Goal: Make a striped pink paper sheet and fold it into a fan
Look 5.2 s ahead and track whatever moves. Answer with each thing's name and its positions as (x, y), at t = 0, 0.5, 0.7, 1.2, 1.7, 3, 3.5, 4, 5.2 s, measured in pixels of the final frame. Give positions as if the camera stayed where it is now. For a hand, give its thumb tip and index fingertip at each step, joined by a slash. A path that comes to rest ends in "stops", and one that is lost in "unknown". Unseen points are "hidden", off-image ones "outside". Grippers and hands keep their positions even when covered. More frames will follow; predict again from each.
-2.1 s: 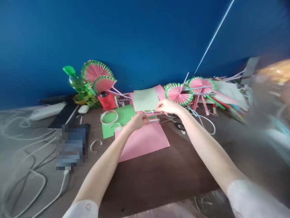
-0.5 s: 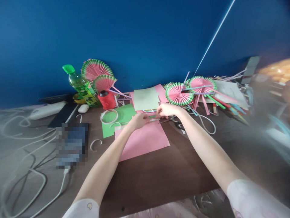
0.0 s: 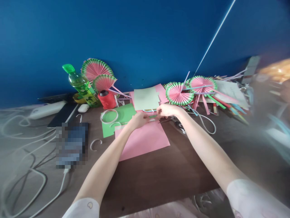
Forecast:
left hand: (148, 119)/(148, 124) (148, 119)/(148, 124) (148, 119)/(148, 124) (148, 119)/(148, 124) (149, 119)/(148, 124) (149, 120)/(148, 121) (150, 119)/(149, 122) (145, 119)/(151, 118) (141, 121)/(141, 125)

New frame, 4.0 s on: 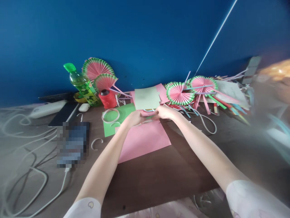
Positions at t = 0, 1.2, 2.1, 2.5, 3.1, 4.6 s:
white tape roll: (111, 116) (111, 116) (111, 116) (112, 115) (123, 105) (131, 109)
narrow green paper strip: (149, 118) (148, 118) (147, 119) (146, 119) (142, 119) (142, 119)
left hand: (146, 119)/(152, 117) (142, 121)/(142, 124) (137, 122)/(139, 120) (117, 121)/(113, 120) (128, 104)/(126, 104) (135, 106)/(132, 103)
right hand: (153, 121)/(159, 119) (153, 120)/(160, 119) (153, 121)/(160, 119) (156, 119)/(159, 119) (135, 106)/(130, 99) (138, 104)/(134, 103)

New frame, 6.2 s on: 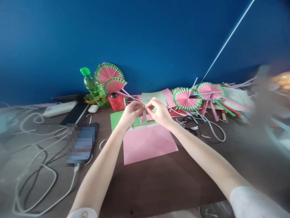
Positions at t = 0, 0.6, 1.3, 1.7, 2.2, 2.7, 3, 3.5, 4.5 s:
white tape roll: (144, 114) (144, 109) (145, 108) (145, 108) (143, 108) (141, 107) (141, 108) (143, 111) (144, 111)
right hand: (147, 108)/(148, 110) (147, 107)/(148, 111) (148, 107)/(147, 110) (148, 107)/(148, 111) (148, 106)/(147, 108) (145, 109)/(147, 112) (146, 108)/(146, 111) (147, 106)/(147, 107) (151, 103)/(150, 104)

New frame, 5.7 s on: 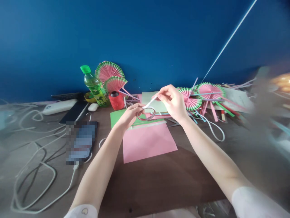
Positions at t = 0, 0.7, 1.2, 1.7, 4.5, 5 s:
white tape roll: (146, 113) (121, 107) (117, 114) stops
curled white tape backing: hidden (127, 124) (127, 124) (107, 139) stops
piece of white double-sided tape: (152, 99) (166, 110) (160, 117) (155, 113) (138, 125) (138, 125)
left hand: (143, 110)/(146, 108) (125, 109)/(126, 105) (128, 127)/(127, 124) (113, 120)/(116, 116) unknown
right hand: (158, 94)/(160, 96) (160, 100)/(162, 100) (155, 107)/(157, 108) (155, 105)/(158, 105) (143, 124)/(146, 124) (143, 125)/(146, 124)

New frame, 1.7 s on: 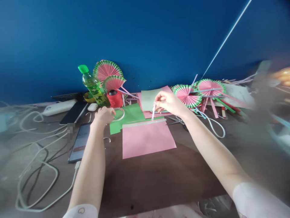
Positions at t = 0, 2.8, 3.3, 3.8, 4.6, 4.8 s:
piece of white double-sided tape: (154, 111) (137, 124) stops
right hand: (154, 103)/(156, 103) (143, 122)/(146, 122) (143, 123)/(146, 123) (143, 123)/(146, 123) (146, 123)/(149, 122) (147, 121)/(149, 121)

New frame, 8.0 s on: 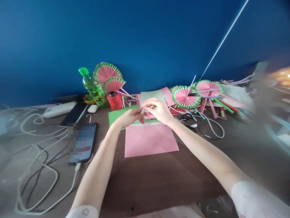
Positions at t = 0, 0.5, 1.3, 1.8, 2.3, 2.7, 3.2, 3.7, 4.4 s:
white tape roll: (142, 113) (140, 112) (117, 117) (114, 118) stops
left hand: (144, 116)/(145, 119) (144, 110)/(140, 117) (123, 119)/(121, 115) (131, 125)/(130, 125) (136, 117)/(136, 116) (137, 114)/(137, 114) (144, 113)/(141, 114) (150, 108)/(149, 111) (151, 118)/(153, 116)
right hand: (146, 108)/(143, 108) (147, 107)/(146, 109) (140, 118)/(140, 118) (140, 119)/(140, 117) (138, 115)/(141, 114) (142, 110)/(144, 110) (145, 109)/(147, 108) (151, 112)/(152, 112) (157, 113)/(157, 112)

